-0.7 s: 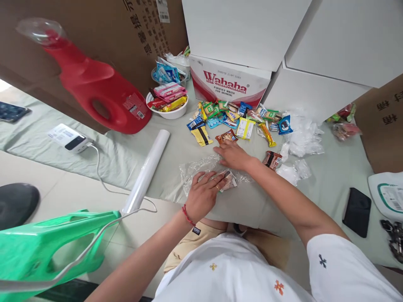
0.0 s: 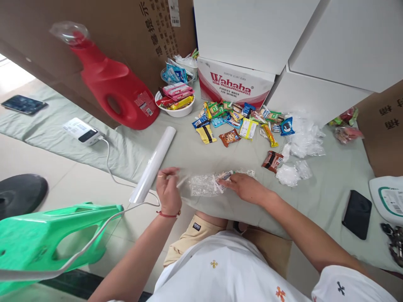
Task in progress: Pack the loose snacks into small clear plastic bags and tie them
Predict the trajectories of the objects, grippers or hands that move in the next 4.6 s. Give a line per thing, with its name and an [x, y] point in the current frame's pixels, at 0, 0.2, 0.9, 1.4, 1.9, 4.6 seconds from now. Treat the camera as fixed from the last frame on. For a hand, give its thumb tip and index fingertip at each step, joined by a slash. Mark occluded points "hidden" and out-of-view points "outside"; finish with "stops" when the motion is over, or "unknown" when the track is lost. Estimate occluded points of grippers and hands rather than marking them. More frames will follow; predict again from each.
clear plastic film sheet: [211, 183] [214, 184] [237, 179] [240, 178] [224, 181] hidden
small brown and white snack packet: [225, 178] [225, 178] [235, 178] [237, 178] [225, 178] hidden
left hand: [175, 174]/[181, 167] [200, 175]/[196, 171] [229, 178]/[236, 175] [232, 181]/[235, 179] [226, 179]/[226, 178] [231, 188]/[236, 188]
right hand: [236, 186]/[218, 181] [235, 185]/[218, 181] [243, 190]/[233, 185] [244, 172]/[245, 173] [227, 181]/[224, 176] [356, 115]/[345, 117]

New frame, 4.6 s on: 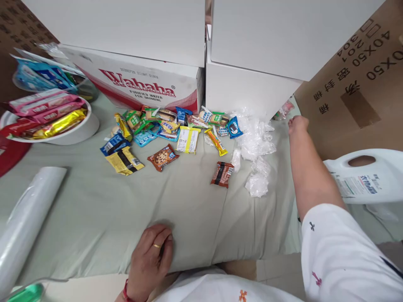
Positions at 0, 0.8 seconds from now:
small crumpled translucent plastic bag: [257, 184] [232, 212]
left hand: [168, 236]/[174, 234] [226, 235]/[221, 216]
right hand: [296, 105]/[288, 108] [240, 221]/[236, 221]

